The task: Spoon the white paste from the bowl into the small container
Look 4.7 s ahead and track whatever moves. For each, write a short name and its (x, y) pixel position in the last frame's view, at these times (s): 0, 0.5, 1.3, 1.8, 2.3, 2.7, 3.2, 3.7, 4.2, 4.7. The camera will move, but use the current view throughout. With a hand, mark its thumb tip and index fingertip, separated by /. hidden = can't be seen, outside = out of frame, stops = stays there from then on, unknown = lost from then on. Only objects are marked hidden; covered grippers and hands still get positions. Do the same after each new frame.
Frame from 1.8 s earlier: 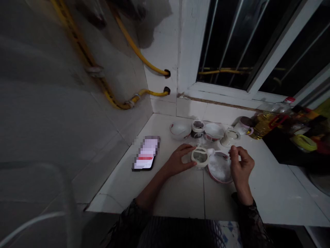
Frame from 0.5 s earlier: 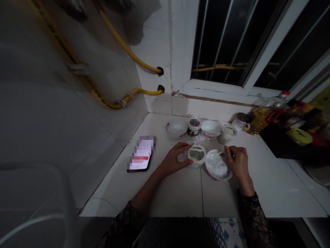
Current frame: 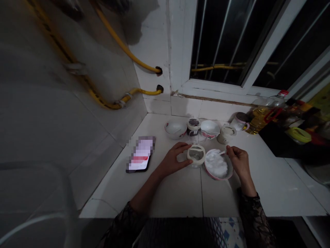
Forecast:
small white plastic spoon: (222, 154) (216, 149) (223, 156) (226, 155) (213, 150) (224, 151) (223, 154) (224, 154) (223, 155) (226, 154)
right hand: (226, 146)/(227, 157) (228, 144)/(225, 153) (224, 149)/(227, 161) (230, 148)/(232, 159) (221, 147)/(219, 156) (230, 145)/(232, 154) (228, 147)/(230, 159) (229, 149)/(231, 159) (227, 149)/(230, 159) (232, 146)/(234, 157)

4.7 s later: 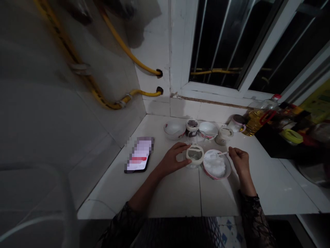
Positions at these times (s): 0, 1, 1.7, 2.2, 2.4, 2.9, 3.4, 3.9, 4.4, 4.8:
small white plastic spoon: (224, 154) (215, 153) (222, 152) (205, 153) (223, 151) (222, 156) (223, 155) (218, 154) (224, 152) (202, 154)
right hand: (229, 146)/(231, 157) (217, 149)/(218, 157) (227, 144)/(229, 156) (210, 151)/(210, 158) (229, 146)/(229, 154) (224, 149)/(227, 161) (227, 149)/(231, 161) (220, 150)/(224, 161) (230, 145)/(231, 157) (207, 154)/(206, 160)

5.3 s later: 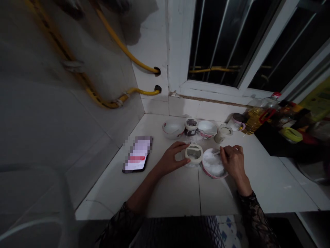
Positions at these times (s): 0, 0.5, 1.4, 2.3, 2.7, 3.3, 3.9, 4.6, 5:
small white plastic spoon: (219, 152) (219, 152) (219, 153) (213, 145) (217, 150) (218, 153) (222, 151) (226, 150) (219, 153)
right hand: (221, 147)/(223, 155) (223, 146)/(224, 157) (223, 148)/(226, 158) (224, 139)/(223, 151) (224, 145)/(224, 154) (221, 147)/(225, 159) (229, 143)/(229, 154) (232, 145)/(233, 155) (220, 149)/(222, 159)

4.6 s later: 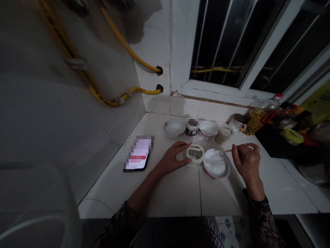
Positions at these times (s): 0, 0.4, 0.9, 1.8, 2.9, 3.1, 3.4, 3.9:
small white plastic spoon: (227, 151) (220, 154) (219, 153) (218, 149) (222, 155) (225, 154) (225, 154) (203, 153)
right hand: (234, 146)/(235, 155) (222, 149)/(223, 159) (222, 148)/(223, 157) (229, 143)/(227, 154) (226, 149)/(227, 159) (230, 148)/(232, 160) (231, 148)/(233, 158) (208, 150)/(210, 159)

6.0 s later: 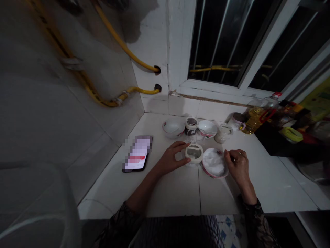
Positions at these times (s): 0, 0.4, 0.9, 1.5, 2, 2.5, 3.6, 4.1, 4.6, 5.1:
small white plastic spoon: (222, 156) (224, 155) (207, 152) (217, 154) (222, 153) (222, 155) (217, 154) (222, 154) (223, 155) (202, 153)
right hand: (224, 151)/(225, 160) (228, 149)/(233, 161) (215, 150)/(213, 159) (218, 150)/(219, 160) (225, 149)/(226, 159) (226, 149)/(228, 160) (219, 151)/(221, 161) (225, 149)/(227, 160) (227, 149)/(230, 161) (208, 152)/(209, 160)

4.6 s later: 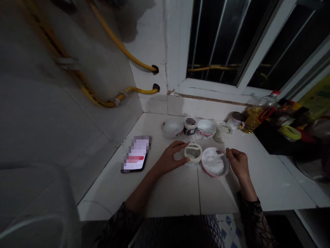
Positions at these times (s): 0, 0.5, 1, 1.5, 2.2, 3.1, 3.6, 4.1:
small white plastic spoon: (222, 154) (201, 153) (223, 156) (221, 155) (221, 155) (230, 153) (227, 156) (224, 156)
right hand: (226, 149)/(229, 160) (207, 151)/(208, 160) (225, 150)/(228, 160) (224, 149)/(227, 161) (226, 149)/(229, 160) (234, 148)/(236, 156) (231, 149)/(232, 159) (227, 150)/(231, 162)

